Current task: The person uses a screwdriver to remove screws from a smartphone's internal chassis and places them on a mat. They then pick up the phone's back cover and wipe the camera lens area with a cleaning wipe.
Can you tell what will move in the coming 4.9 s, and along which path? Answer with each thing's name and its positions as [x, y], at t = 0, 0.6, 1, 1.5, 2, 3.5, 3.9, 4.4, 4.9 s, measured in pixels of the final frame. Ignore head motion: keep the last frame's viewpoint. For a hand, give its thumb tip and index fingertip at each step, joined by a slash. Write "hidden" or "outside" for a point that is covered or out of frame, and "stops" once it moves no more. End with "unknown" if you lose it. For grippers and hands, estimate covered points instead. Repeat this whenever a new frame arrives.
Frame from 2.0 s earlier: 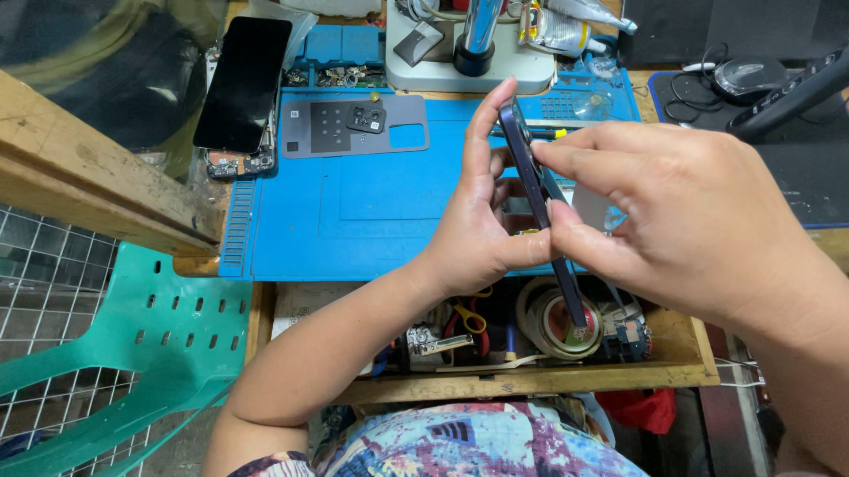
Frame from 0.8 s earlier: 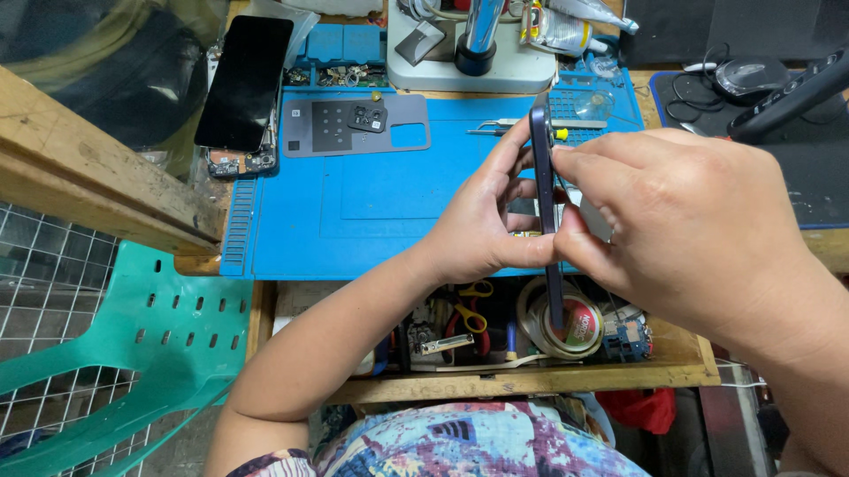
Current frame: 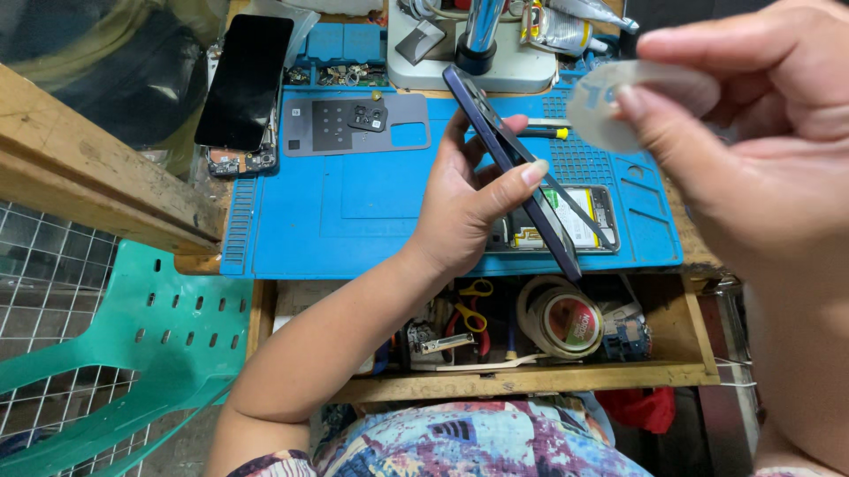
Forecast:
dark blue smartphone with loose back cover: [515, 172] [502, 145] [507, 156] [500, 160] [506, 161] [492, 155] [492, 156] [525, 192] [520, 172]
white plastic pry card: [637, 103] [515, 203] [503, 235] [489, 245] [577, 184] [484, 226] [506, 219] [547, 166] [637, 106]
left hand: [534, 176]/[492, 103] [548, 213]/[459, 85] [543, 195]/[461, 92] [488, 174]/[459, 92] [542, 217]/[469, 88] [532, 193]/[453, 104] [539, 198]/[450, 104] [557, 236]/[498, 99] [543, 207]/[486, 91]
right hand: [627, 106]/[660, 72] [524, 227]/[531, 222] [522, 230]/[510, 217] [500, 237]/[491, 220] [539, 179]/[559, 169] [489, 215]/[486, 203] [490, 209]/[494, 191] [526, 172]/[526, 165] [611, 103]/[638, 68]

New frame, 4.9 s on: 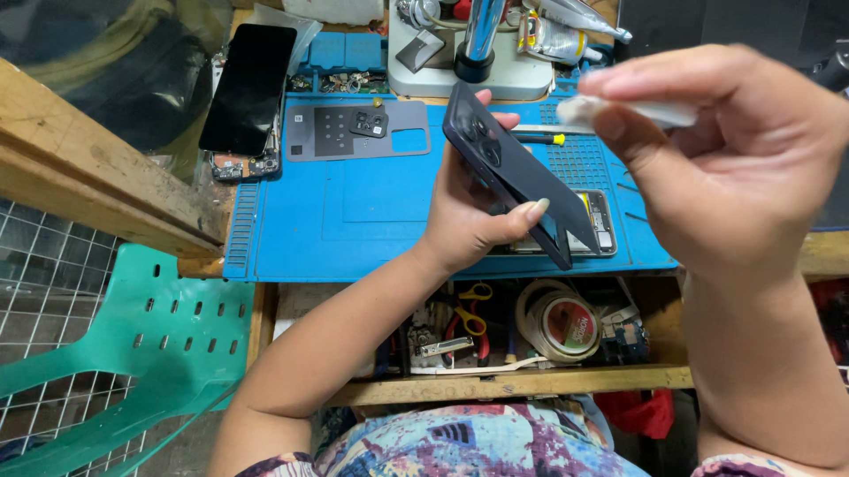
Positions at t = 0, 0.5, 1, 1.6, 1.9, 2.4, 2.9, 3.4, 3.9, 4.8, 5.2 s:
dark blue smartphone with loose back cover: [517, 176] [520, 178] [519, 181] [508, 178] [511, 178] [514, 182] [526, 184] [531, 193] [537, 198] [523, 233] [522, 235]
white plastic pry card: [626, 113] [727, 195] stops
left hand: [540, 211]/[483, 99] [539, 225]/[486, 98] [532, 217]/[497, 109] [535, 206]/[492, 106] [535, 210]/[498, 107] [523, 201]/[497, 107] [486, 144]/[517, 133] [470, 131]/[544, 144] [479, 137]/[553, 159] [474, 137]/[556, 167] [475, 132]/[555, 170]
right hand: [602, 109]/[627, 77] [517, 220]/[516, 157] [517, 188]/[500, 137] [515, 185]/[498, 134] [518, 184]/[500, 132] [511, 179]/[500, 133] [610, 286]/[580, 148] [550, 196]/[554, 133] [539, 223]/[514, 136] [544, 213]/[505, 164] [546, 211]/[510, 166]

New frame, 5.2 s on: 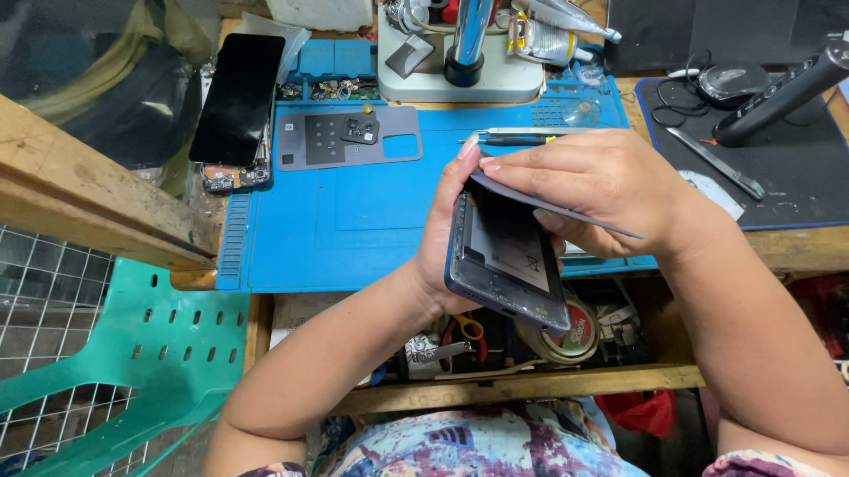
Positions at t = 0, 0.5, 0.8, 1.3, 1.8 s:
dark blue smartphone with loose back cover: [512, 241] [515, 240] [525, 243] [539, 249] [527, 237]
left hand: [463, 138]/[544, 175] [459, 142]/[543, 173] [462, 162]/[548, 190] [481, 205]/[557, 216] [462, 164]/[563, 167]
right hand: [535, 217]/[498, 172] [539, 225]/[494, 170] [541, 239]/[509, 165] [558, 261]/[540, 154] [561, 217]/[524, 159]

